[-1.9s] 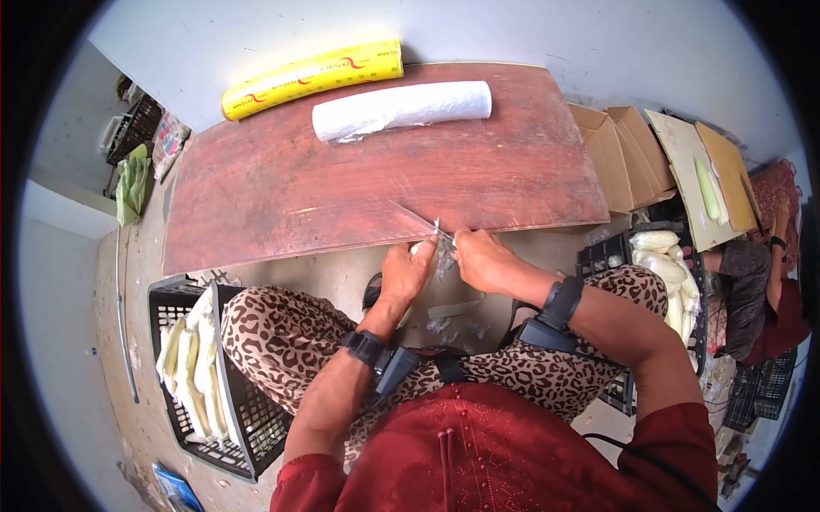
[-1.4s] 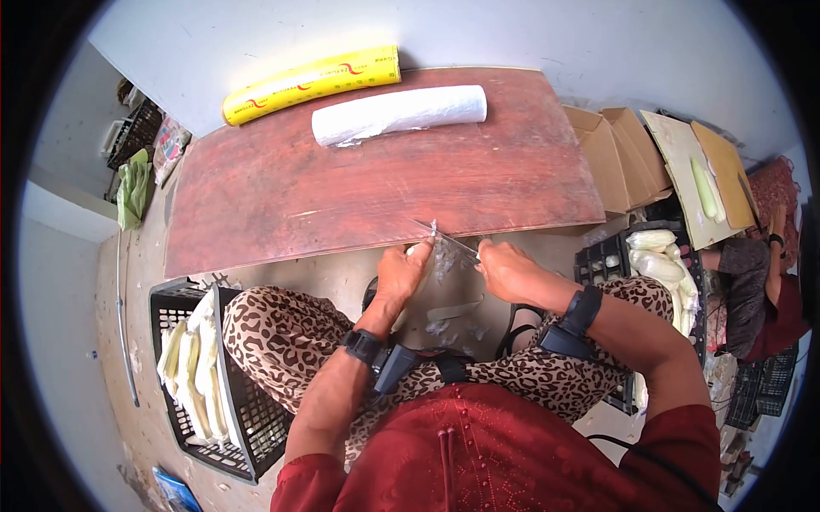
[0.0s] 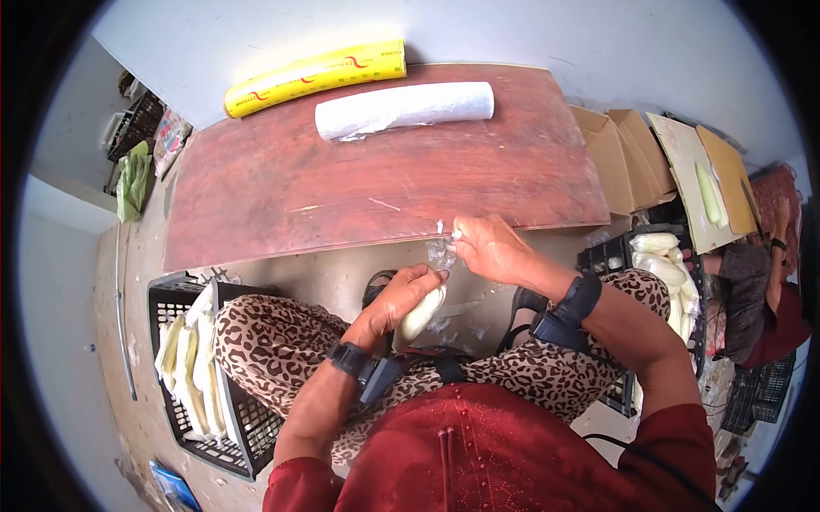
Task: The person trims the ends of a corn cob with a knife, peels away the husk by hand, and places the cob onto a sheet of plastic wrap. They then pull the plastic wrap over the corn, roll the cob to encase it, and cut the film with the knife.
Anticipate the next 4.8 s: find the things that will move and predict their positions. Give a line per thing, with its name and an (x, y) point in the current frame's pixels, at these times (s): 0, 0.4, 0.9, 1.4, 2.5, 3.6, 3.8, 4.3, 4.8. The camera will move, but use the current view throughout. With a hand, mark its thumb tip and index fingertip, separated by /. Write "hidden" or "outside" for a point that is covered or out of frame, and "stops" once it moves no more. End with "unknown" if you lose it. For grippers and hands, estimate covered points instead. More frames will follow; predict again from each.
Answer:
plastic-wrapped corn cob: (423, 311) (422, 308) (421, 303) (432, 296) (434, 273) (437, 279) (437, 284) (435, 286) (426, 249)
knife with pink handle: hidden (426, 223) (417, 212) (414, 207) (435, 190) (435, 176) (437, 184) (434, 180) (433, 190)
left hand: (444, 274)/(443, 288) (425, 253)/(440, 286) (393, 230)/(444, 263) (414, 236)/(450, 247) (443, 272)/(439, 225) (446, 275)/(441, 229) (436, 278)/(440, 233) (434, 275)/(440, 239) (444, 264)/(424, 226)
right hand: (460, 247)/(465, 243) (450, 235)/(444, 227) (427, 254)/(424, 246) (426, 239)/(436, 240) (428, 227)/(441, 231) (439, 219)/(438, 214) (447, 231)/(441, 225) (439, 230)/(448, 229) (435, 215)/(454, 224)

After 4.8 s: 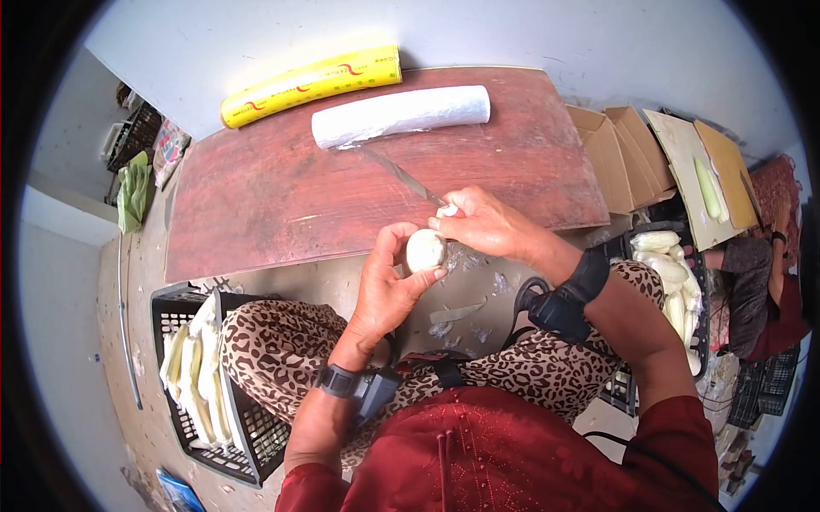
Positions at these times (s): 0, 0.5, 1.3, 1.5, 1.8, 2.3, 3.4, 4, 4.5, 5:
plastic-wrapped corn cob: (425, 256) (430, 267) (398, 261) (269, 252) (137, 301) (184, 357) hidden hidden hidden hidden
knife with pink handle: (430, 197) (450, 201) (454, 183) (459, 169) (463, 164) (459, 169) (453, 177) (599, 99) hidden hidden
left hand: (443, 271)/(422, 233) (447, 272)/(427, 227) (410, 250)/(391, 219) (257, 225)/(230, 196) (92, 307)/(93, 300) (164, 371)/(173, 380) (188, 355)/(192, 369) (370, 152)/(374, 141) (478, 190)/(472, 177) (461, 188)/(457, 179)
right hand: (434, 223)/(452, 230) (430, 231)/(445, 238) (439, 208)/(446, 212) (443, 196)/(450, 198) (447, 192)/(454, 196) (443, 197)/(451, 198) (443, 209)/(451, 211) (589, 128)/(589, 131) (693, 190)/(694, 189) (708, 203)/(716, 197)

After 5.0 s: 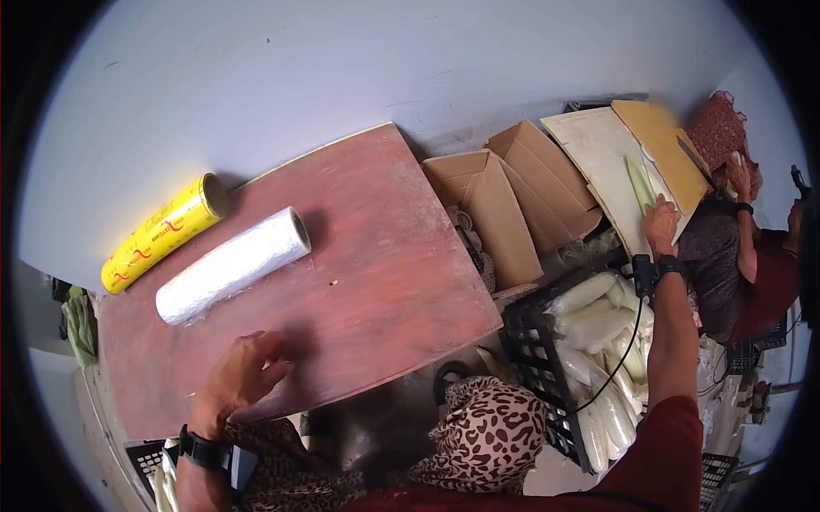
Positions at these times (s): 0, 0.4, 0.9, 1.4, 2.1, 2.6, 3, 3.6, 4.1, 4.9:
knife with pink handle: hidden hidden (637, 236) (291, 470) (385, 264) (240, 433) hidden hidden hidden hidden
pale green corn cob: (639, 187) (642, 187) (598, 230) (251, 453) (150, 420) (223, 426) (257, 376) (286, 338) (275, 335) (275, 330)
left hand: (287, 368)/(282, 355) (279, 376)/(276, 361) (276, 391)/(274, 359) (250, 486)/(208, 488) (138, 456)/(150, 431) (221, 456)/(231, 423) (249, 412)/(245, 396) (202, 318)/(201, 308) (205, 333)/(213, 330) (206, 320)/(213, 318)
right hand: (647, 209)/(656, 196) (646, 208)/(656, 192) (622, 253)/(614, 246) outside/(283, 460) (386, 286)/(395, 273) (186, 465)/(186, 409) (220, 406)/(233, 373) (242, 358)/(262, 328) (231, 362)/(250, 325) (235, 353)/(249, 320)

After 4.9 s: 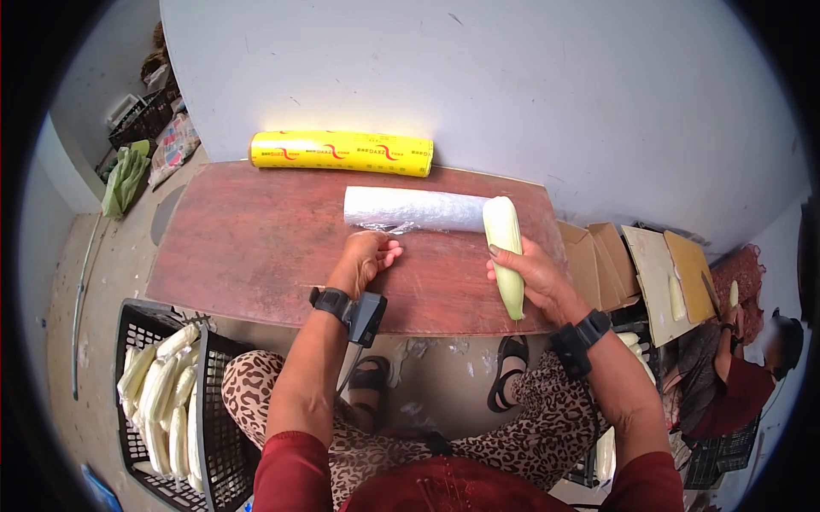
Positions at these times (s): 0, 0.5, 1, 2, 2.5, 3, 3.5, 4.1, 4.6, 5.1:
pale green corn cob: (505, 256) (496, 257) (491, 253) (494, 256) (496, 259) (497, 258) (500, 261) (499, 261) (502, 262) (486, 263)
left hand: (385, 235)/(390, 237) (379, 252)/(384, 257) (356, 241)/(361, 239) (354, 242)/(350, 232) (362, 228)/(366, 227) (375, 226)/(373, 221) (378, 227)/(370, 223) (368, 255)/(359, 248) (371, 261)/(362, 246) (368, 263)/(364, 259)
right hand: (492, 251)/(491, 241) (477, 262)/(484, 244) (474, 264)/(483, 241) (479, 270)/(487, 247) (479, 273)/(489, 251) (481, 273)/(489, 251) (484, 276)/(493, 255) (484, 278)/(491, 254) (486, 279)/(495, 254) (470, 281)/(483, 256)

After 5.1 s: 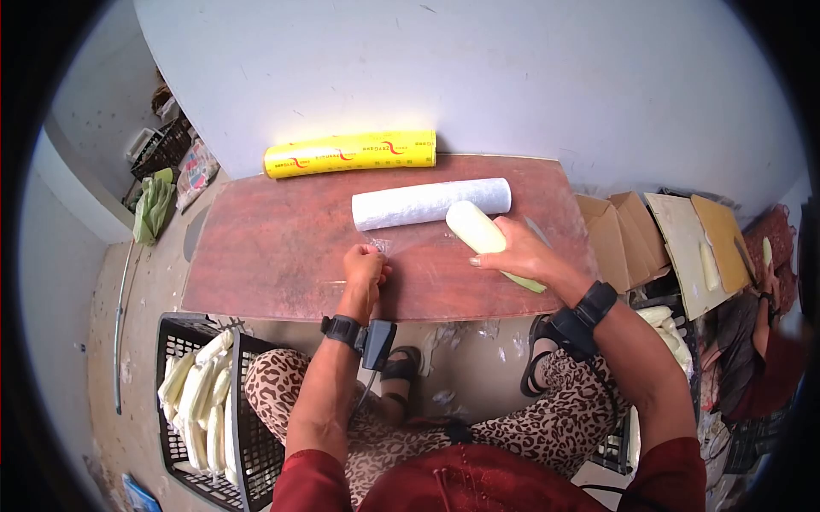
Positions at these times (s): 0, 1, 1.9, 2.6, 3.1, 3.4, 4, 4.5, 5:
pale green corn cob: (492, 243) (509, 195) (522, 245) (516, 235) (515, 235) (514, 237) (463, 268) (450, 275) (452, 275)
white roll of plastic wrap: (430, 202) (429, 204) (438, 247) (437, 240) stops
left hand: (382, 256)/(378, 252) (367, 212)/(368, 216) (358, 240)/(361, 242) (475, 307)/(470, 297) (500, 300)/(498, 299) (506, 304)/(504, 304) (498, 333)/(500, 321) (508, 327)/(511, 311) (437, 347)/(432, 339)
right hand: (476, 263)/(491, 237) (494, 184)/(497, 184) (511, 239)/(505, 232) (500, 231)/(500, 225) (498, 233)/(502, 226) (495, 239)/(500, 227) (458, 291)/(460, 256) (444, 291)/(443, 267) (453, 285)/(451, 270)

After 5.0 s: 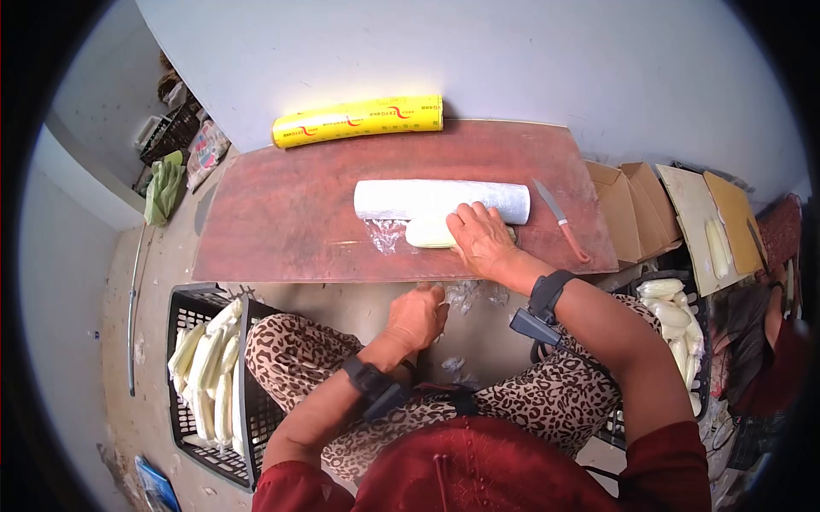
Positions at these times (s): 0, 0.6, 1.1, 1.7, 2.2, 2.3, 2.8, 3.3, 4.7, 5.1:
left hand: (442, 307)/(438, 298) (378, 253)/(377, 254) (388, 248)/(383, 251) (380, 246)/(377, 251) (390, 246)/(388, 248) (390, 246)/(388, 247) (371, 248)/(368, 251) (358, 263)/(355, 268) (382, 258)/(383, 230) (412, 284)/(406, 252)

